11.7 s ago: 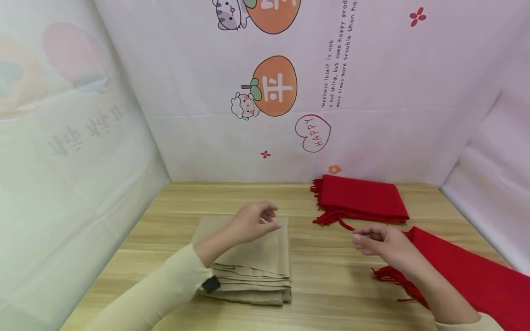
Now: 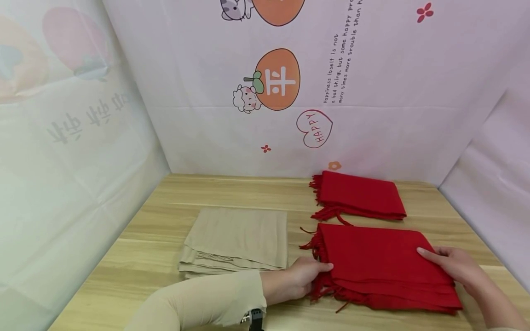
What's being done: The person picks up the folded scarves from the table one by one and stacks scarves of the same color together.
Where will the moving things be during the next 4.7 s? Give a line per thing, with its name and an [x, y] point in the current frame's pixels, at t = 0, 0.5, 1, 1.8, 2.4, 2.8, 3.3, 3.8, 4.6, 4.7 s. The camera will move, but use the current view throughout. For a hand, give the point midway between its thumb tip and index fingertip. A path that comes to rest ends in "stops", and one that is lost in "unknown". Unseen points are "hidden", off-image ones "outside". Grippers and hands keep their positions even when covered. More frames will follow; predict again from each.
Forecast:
left hand: [338, 266] [339, 271] [336, 281] [340, 252] [340, 188] [331, 174] [328, 182] [327, 186] stops

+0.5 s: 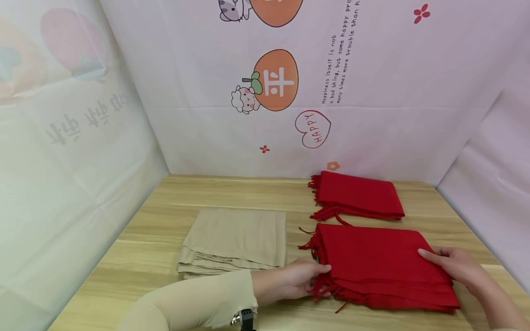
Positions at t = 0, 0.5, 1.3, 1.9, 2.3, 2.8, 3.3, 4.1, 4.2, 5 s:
left hand: [338, 270] [335, 281] [339, 252] [339, 188] [329, 174] [326, 183] [325, 186] [328, 189] stops

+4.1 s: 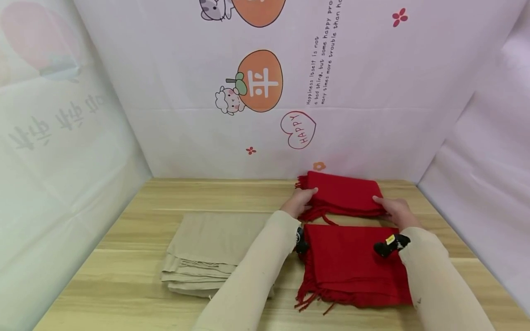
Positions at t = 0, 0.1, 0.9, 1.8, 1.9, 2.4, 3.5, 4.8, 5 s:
small folded red scarf: [343, 195] [343, 195] [343, 194] [343, 195] [343, 195] [344, 193] [347, 188] [358, 189] [361, 192]
left hand: [314, 189] [315, 189] [316, 190] [319, 188] [319, 187] [319, 184] [321, 177] [329, 177] [330, 179]
right hand: [382, 201] [382, 201] [383, 201] [383, 198] [383, 198] [377, 192] [378, 181] [395, 179] [398, 181]

